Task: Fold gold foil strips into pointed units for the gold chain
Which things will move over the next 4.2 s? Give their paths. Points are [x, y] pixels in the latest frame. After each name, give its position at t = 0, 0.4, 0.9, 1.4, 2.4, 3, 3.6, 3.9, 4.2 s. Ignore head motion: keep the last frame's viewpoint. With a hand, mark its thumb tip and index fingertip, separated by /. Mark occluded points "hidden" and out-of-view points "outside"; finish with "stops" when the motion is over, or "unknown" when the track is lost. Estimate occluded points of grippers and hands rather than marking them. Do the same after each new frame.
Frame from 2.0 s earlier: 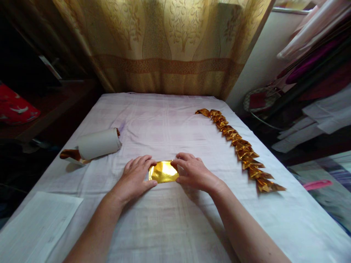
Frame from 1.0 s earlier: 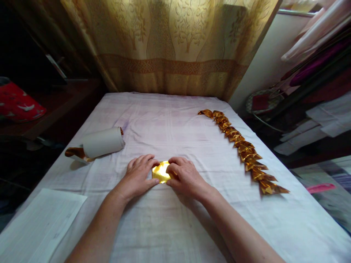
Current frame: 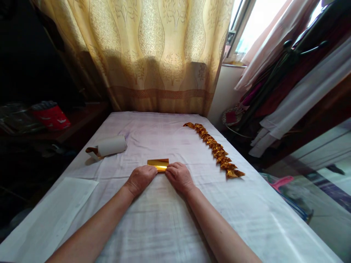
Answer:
gold foil strip with white backing: [159, 166] [160, 177] [159, 176] stops
left hand: [156, 172]/[154, 175] [155, 185]/[152, 188] [151, 180]/[149, 184] [151, 180]/[149, 183] [150, 180]/[150, 182] [158, 190]/[162, 182] [150, 194]/[153, 183] stops
right hand: [166, 172]/[165, 173] [167, 182]/[169, 185] [169, 178]/[171, 183] [169, 177]/[172, 182] [169, 177]/[169, 179] [164, 178]/[169, 179] [165, 178]/[169, 178] [167, 179]/[165, 175] [153, 197]/[152, 180]

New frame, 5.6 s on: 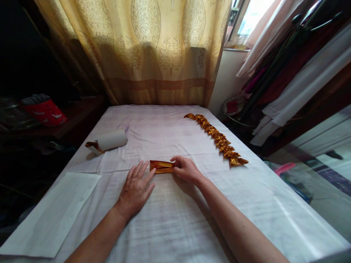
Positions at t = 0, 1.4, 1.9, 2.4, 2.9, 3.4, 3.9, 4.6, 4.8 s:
gold foil strip with white backing: [162, 167] [166, 172] [165, 174] [166, 174] [165, 173] [165, 172] [166, 174] [168, 170] [168, 170]
left hand: [152, 182]/[156, 170] [158, 176]/[162, 175] [158, 186]/[157, 187] [157, 182]/[152, 186] [162, 187]/[166, 184] [166, 193]/[170, 185] [159, 193]/[163, 186] [157, 181]/[154, 173] [158, 179]/[155, 167]
right hand: [175, 168]/[170, 163] [174, 175]/[172, 178] [176, 183]/[174, 183] [177, 178]/[178, 182] [177, 178]/[176, 175] [172, 179]/[176, 178] [180, 180]/[179, 179] [184, 177]/[178, 178] [185, 178]/[178, 178]

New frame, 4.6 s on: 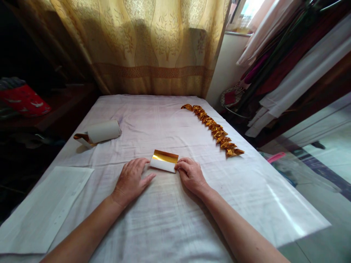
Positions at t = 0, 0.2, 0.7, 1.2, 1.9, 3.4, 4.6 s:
gold foil strip with white backing: [164, 161] [164, 162] [166, 162] [166, 164] [158, 168] stops
left hand: [153, 173]/[150, 165] [154, 171]/[151, 159] [153, 167]/[152, 162] [153, 168]/[156, 165] [146, 163]/[148, 160] [150, 172]/[152, 168] [156, 185]/[157, 174]
right hand: [181, 169]/[174, 170] [181, 169]/[174, 170] [179, 171]/[175, 165] [178, 171]/[173, 167] [178, 179]/[168, 163] [165, 168]/[165, 171] [164, 166]/[167, 168]

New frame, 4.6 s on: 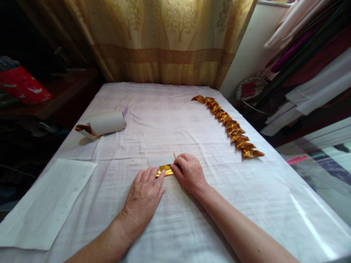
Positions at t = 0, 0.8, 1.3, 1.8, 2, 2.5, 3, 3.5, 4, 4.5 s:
gold foil strip with white backing: [163, 167] [163, 167] [163, 167] [164, 166] [163, 166] [163, 167] [165, 168] [160, 168] [170, 169] [167, 167]
left hand: [162, 185]/[163, 172] [161, 185]/[164, 171] [165, 190]/[165, 173] [165, 191]/[167, 175] [161, 193]/[163, 177] [152, 196]/[154, 180] [154, 192]/[155, 179] [154, 193]/[156, 176] [169, 185]/[170, 171] [165, 199]/[165, 172]
right hand: [171, 164]/[174, 166] [168, 169]/[172, 167] [177, 169]/[175, 165] [177, 169]/[175, 164] [177, 169]/[175, 165] [177, 169]/[174, 165] [182, 167]/[176, 160] [160, 192]/[160, 168] [169, 190]/[170, 165] [170, 190]/[170, 166]

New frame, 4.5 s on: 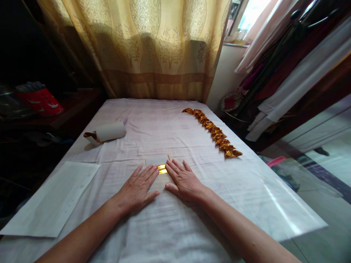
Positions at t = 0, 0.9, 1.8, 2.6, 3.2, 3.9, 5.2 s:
gold foil strip with white backing: [161, 166] [162, 150] stops
left hand: [160, 193]/[160, 171] [163, 169]/[164, 155] [162, 173]/[165, 156] [156, 160]/[158, 154] [155, 156]/[155, 158] stops
right hand: [164, 185]/[165, 166] [162, 160]/[161, 150] [169, 165]/[170, 151] [164, 157]/[160, 156] [162, 156]/[159, 156] [162, 158]/[160, 157] [163, 157]/[162, 162]

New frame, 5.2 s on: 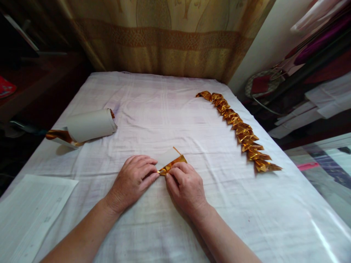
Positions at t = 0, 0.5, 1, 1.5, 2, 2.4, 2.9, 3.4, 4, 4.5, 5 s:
right hand: [168, 172]/[167, 178] [169, 172]/[168, 176] [170, 171]/[168, 175] [170, 171]/[168, 174] [165, 174]/[160, 172] [169, 179]/[163, 177] [173, 178]/[167, 179] [172, 178]/[166, 179] [169, 177]/[163, 170] [171, 178]/[164, 172] [169, 179]/[163, 175]

